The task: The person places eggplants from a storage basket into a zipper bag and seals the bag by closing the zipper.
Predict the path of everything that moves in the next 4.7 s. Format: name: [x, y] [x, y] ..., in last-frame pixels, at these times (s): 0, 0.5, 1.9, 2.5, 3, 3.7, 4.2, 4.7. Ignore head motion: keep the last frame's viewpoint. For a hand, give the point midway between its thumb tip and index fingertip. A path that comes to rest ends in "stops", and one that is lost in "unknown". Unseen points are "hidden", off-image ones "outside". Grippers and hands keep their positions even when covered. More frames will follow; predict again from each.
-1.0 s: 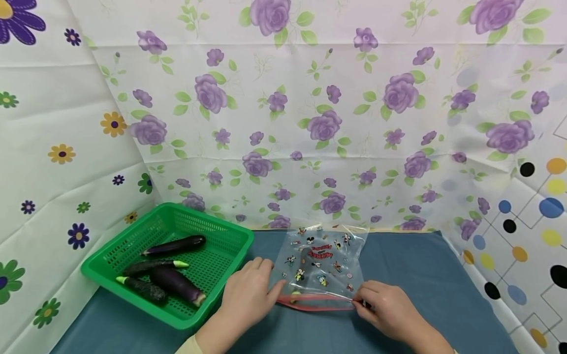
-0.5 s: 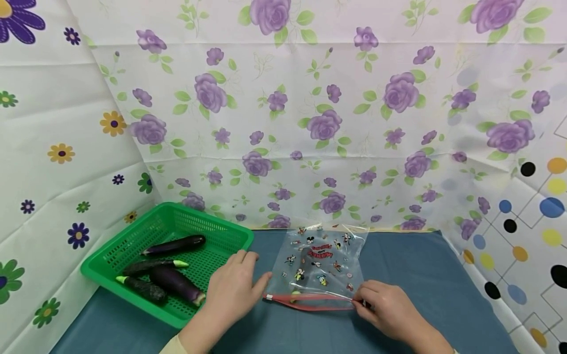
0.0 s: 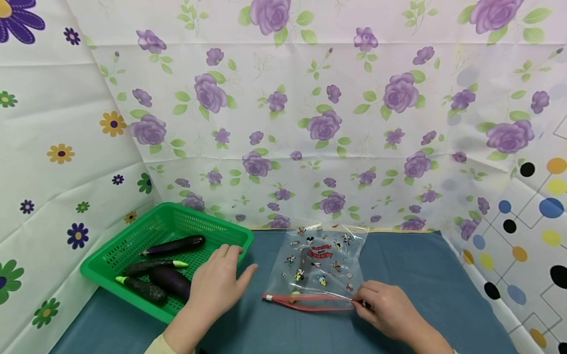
left hand: [248, 258] [236, 255] [206, 254] [200, 258] [201, 264] [202, 275] [202, 285] [201, 289]

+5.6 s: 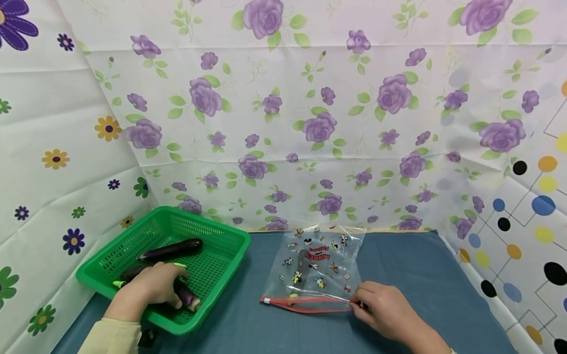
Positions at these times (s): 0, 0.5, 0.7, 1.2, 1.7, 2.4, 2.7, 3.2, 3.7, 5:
thick purple eggplant: [175, 289] [175, 286] [175, 286] [180, 282] [186, 279] [192, 273] [197, 268] [200, 265] [203, 262] [209, 259]
left hand: [187, 289] [182, 286] [184, 288] [194, 283] [199, 277] [207, 267] [210, 263] [210, 260] [212, 256] [215, 245]

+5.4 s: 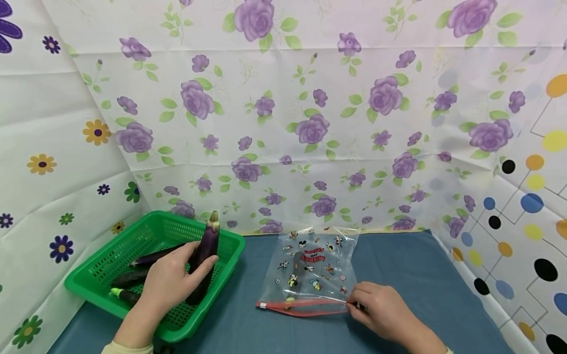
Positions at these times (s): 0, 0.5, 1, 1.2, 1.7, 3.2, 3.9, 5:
thick purple eggplant: [203, 263] [206, 262] [207, 262] [208, 262] [213, 264] [237, 280] [252, 290] [270, 307]
left hand: [210, 248] [212, 249] [214, 248] [215, 249] [220, 252] [246, 268] [261, 280] [277, 302]

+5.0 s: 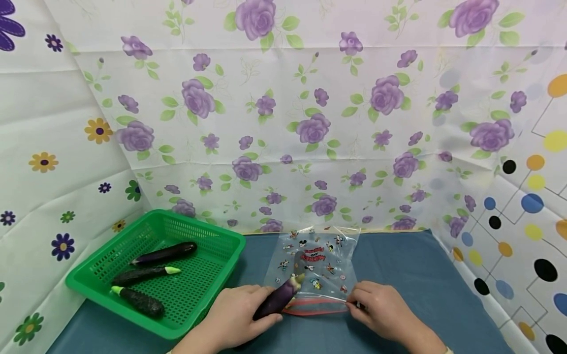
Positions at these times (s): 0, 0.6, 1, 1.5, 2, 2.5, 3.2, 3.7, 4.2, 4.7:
thick purple eggplant: [270, 306] [276, 314] [278, 318] [279, 321] [279, 324] [278, 323] [277, 321] [278, 318] [279, 316] [280, 314]
left hand: [277, 301] [281, 312] [284, 314] [285, 316] [281, 323] [278, 325] [273, 325] [276, 322] stops

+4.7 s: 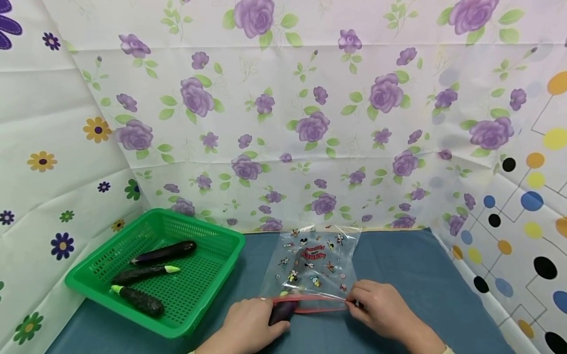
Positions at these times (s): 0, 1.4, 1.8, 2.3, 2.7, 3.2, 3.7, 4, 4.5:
thick purple eggplant: [280, 313] [284, 312] [284, 310] [284, 308] [286, 307] stops

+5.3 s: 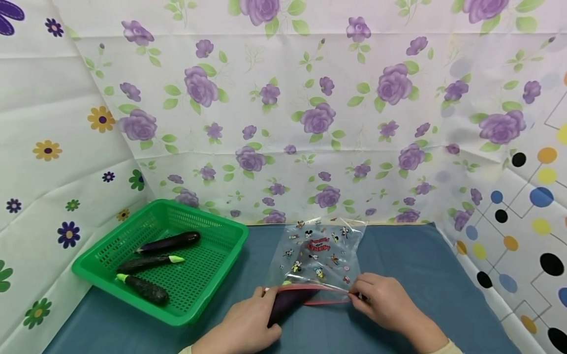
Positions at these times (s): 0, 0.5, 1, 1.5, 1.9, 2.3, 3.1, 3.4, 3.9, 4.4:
left hand: [277, 304] [282, 309] [281, 311] [283, 308] [282, 306] [283, 306] [285, 307] [286, 310] stops

